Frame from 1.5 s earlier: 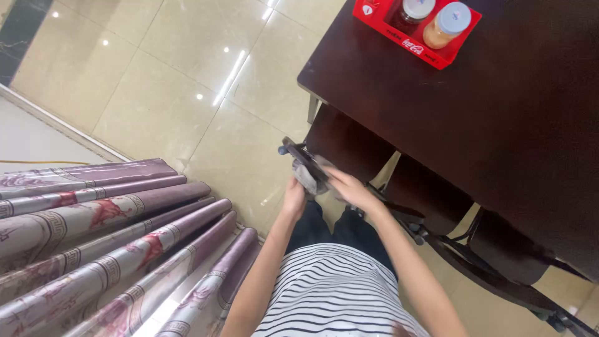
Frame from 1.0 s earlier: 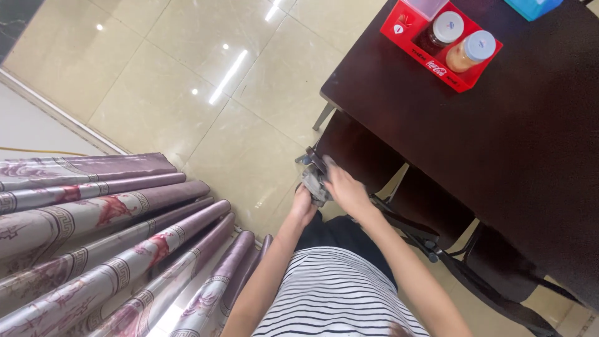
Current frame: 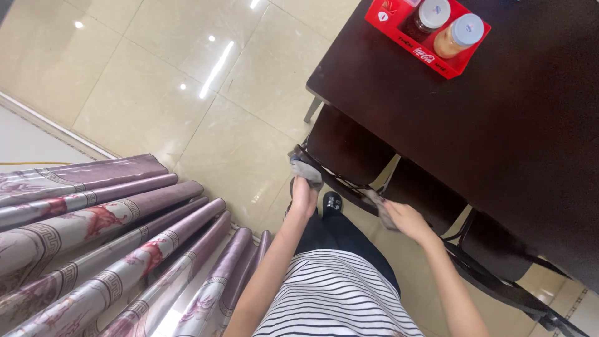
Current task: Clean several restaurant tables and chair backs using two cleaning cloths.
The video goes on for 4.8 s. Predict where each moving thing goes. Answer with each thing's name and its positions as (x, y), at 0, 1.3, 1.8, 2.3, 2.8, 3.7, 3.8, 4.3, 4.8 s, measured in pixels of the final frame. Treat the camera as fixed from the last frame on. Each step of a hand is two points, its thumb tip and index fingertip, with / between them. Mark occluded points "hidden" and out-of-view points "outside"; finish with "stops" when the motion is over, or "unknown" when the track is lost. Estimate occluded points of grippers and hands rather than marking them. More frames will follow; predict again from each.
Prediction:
light grey cleaning cloth: (305, 171) (303, 161) (349, 194) (324, 185) (293, 163) (300, 63) (303, 61) (321, 18) outside
brownish-grey cleaning cloth: (382, 208) (400, 220) (379, 221) (352, 205) (358, 194) (359, 72) (338, 76) (348, 53) (361, 45)
left hand: (303, 167)/(312, 160) (316, 165)/(308, 163) (351, 197)/(358, 192) (325, 184)/(330, 177) (289, 159)/(295, 154) (294, 70)/(299, 74) (299, 65)/(303, 70) (320, 15)/(325, 18) outside
right hand: (386, 202)/(383, 208) (407, 232)/(400, 218) (376, 209)/(368, 200) (351, 192)/(345, 189) (359, 181)/(360, 182) (351, 70)/(369, 66) (338, 84)/(350, 67) (342, 54)/(352, 41) (353, 46)/(369, 41)

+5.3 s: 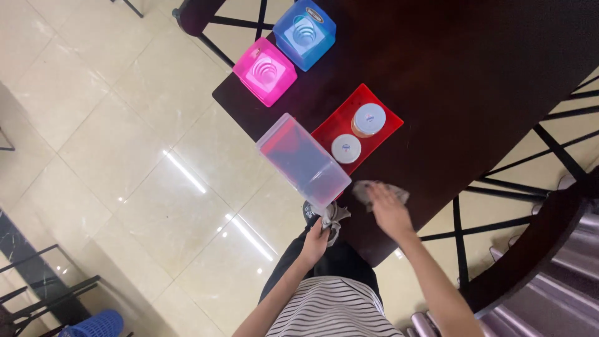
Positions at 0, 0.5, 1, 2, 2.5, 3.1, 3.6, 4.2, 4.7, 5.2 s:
light grey cleaning cloth: (333, 219) (358, 217) (361, 211) (315, 218) (279, 189) (265, 138) (221, 95) (223, 81) (224, 88) (225, 89)
brownish-grey cleaning cloth: (379, 193) (388, 194) (402, 228) (351, 235) (360, 235) (310, 171) (272, 121) (295, 102) (260, 145) (260, 143)
left hand: (327, 230)/(329, 218) (352, 234)/(365, 220) (354, 232)/(369, 221) (300, 219)/(315, 215) (266, 186)/(283, 184) (246, 151)/(262, 144) (215, 111)/(226, 98) (220, 92)/(223, 72) (222, 96)/(225, 88) (223, 95)/(223, 91)
right hand: (377, 206)/(371, 188) (387, 205)/(379, 189) (386, 237)/(385, 220) (348, 241)/(346, 221) (350, 232)/(367, 231) (297, 196)/(312, 190) (270, 136)/(279, 120) (288, 116)/(301, 98) (254, 158)/(263, 139) (255, 158)/(263, 139)

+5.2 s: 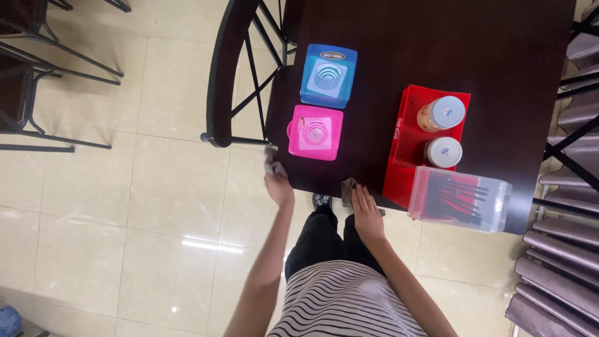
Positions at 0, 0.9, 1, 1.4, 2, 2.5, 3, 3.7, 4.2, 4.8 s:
light grey cleaning cloth: (274, 165) (300, 190) (298, 189) (346, 198) (419, 222) (424, 227) (417, 225) (426, 222) (432, 221) (376, 213)
brownish-grey cleaning cloth: (354, 193) (355, 195) (344, 191) (474, 234) (476, 217) (497, 184) (490, 191) (551, 142) (521, 196) (428, 220)
left hand: (277, 172)/(273, 167) (302, 187)/(305, 182) (301, 184)/(305, 182) (364, 196)/(364, 190) (421, 214)/(421, 218) (418, 215)/(411, 210) (409, 215)/(408, 211) (423, 214)/(423, 216) (427, 213)/(429, 215) (382, 205)/(386, 201)
right hand: (359, 208)/(355, 188) (365, 211)/(357, 193) (350, 206)/(344, 188) (470, 243)/(461, 223) (476, 210)/(474, 192) (490, 194)/(486, 176) (497, 201)/(476, 190) (547, 149)/(570, 130) (521, 199)/(530, 191) (432, 218)/(437, 222)

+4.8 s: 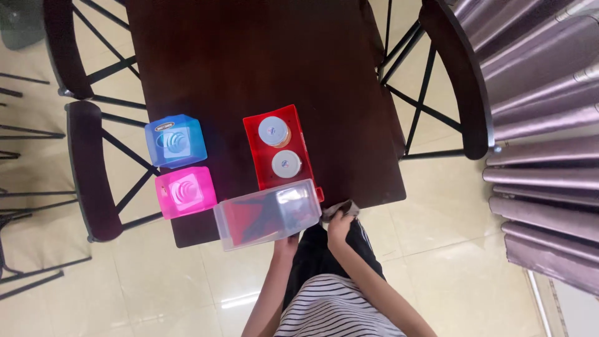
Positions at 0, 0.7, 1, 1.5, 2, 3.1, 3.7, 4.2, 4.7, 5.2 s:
light grey cleaning cloth: (284, 226) (233, 240) (236, 225) (238, 203) (253, 190) (262, 210) (251, 200) (285, 214) outside outside
brownish-grey cleaning cloth: (341, 211) (311, 239) (295, 217) (258, 213) (245, 215) (277, 228) (350, 209) (331, 214) outside outside
left hand: (283, 218)/(287, 212) (233, 238)/(224, 236) (238, 237)/(229, 228) (245, 227)/(248, 212) (259, 208)/(260, 204) (263, 217)/(267, 210) (251, 210)/(254, 201) (285, 221)/(289, 221) outside outside
right hand: (341, 208)/(352, 208) (312, 226)/(311, 221) (297, 223)/(294, 197) (243, 226)/(227, 204) (240, 233)/(219, 209) (277, 242)/(261, 237) (349, 200)/(344, 189) (339, 209)/(334, 200) unknown

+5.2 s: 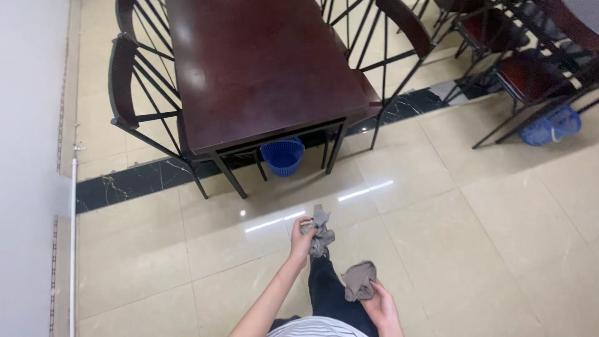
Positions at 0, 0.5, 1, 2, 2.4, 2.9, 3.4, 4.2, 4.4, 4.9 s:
light grey cleaning cloth: (318, 230) (253, 130) (211, 123) (199, 141) (208, 147) (203, 151) (200, 139) (139, 136) (159, 163) (154, 167)
brownish-grey cleaning cloth: (359, 280) (303, 132) (264, 89) (225, 83) (220, 133) (222, 138) (218, 122) (219, 124) (216, 129) (210, 138)
left hand: (317, 231)/(314, 221) (269, 142)/(261, 134) (230, 136)/(215, 126) (215, 150)/(198, 142) (213, 159)/(202, 148) (209, 157)/(201, 154) (202, 145)/(200, 133) (154, 142)/(140, 133) (170, 162)/(154, 156) (161, 173)/(145, 168)
right hand: (375, 285)/(369, 274) (305, 134)/(307, 127) (265, 108)/(259, 95) (232, 96)/(221, 92) (228, 136)/(215, 137) (227, 148)/(216, 145) (221, 137)/(213, 127) (224, 142)/(215, 130) (222, 143)/(212, 133) (219, 149)/(205, 146)

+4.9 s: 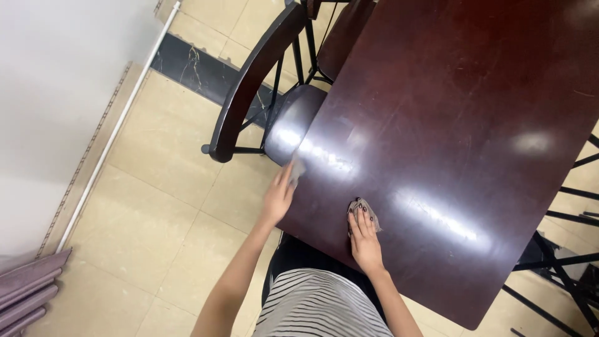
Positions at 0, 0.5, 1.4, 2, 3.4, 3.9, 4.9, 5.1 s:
light grey cleaning cloth: (296, 169) (285, 173) (280, 237) (272, 187) (343, 234) (393, 255) (458, 267) (474, 262)
brownish-grey cleaning cloth: (363, 214) (360, 211) (284, 223) (370, 167) (381, 249) (433, 269) (495, 284) (520, 261)
left hand: (292, 183)/(291, 160) (284, 182)/(282, 168) (269, 224)/(282, 215) (273, 202)/(268, 189) (338, 252)/(358, 240) (397, 270)/(411, 255) (460, 285)/(475, 272) (467, 281)/(486, 269)
right hand: (352, 234)/(350, 213) (350, 231)/(348, 210) (298, 247)/(279, 236) (356, 189)/(355, 170) (377, 269)/(373, 250) (426, 283)/(428, 265) (482, 296)/(494, 278) (505, 273)/(524, 258)

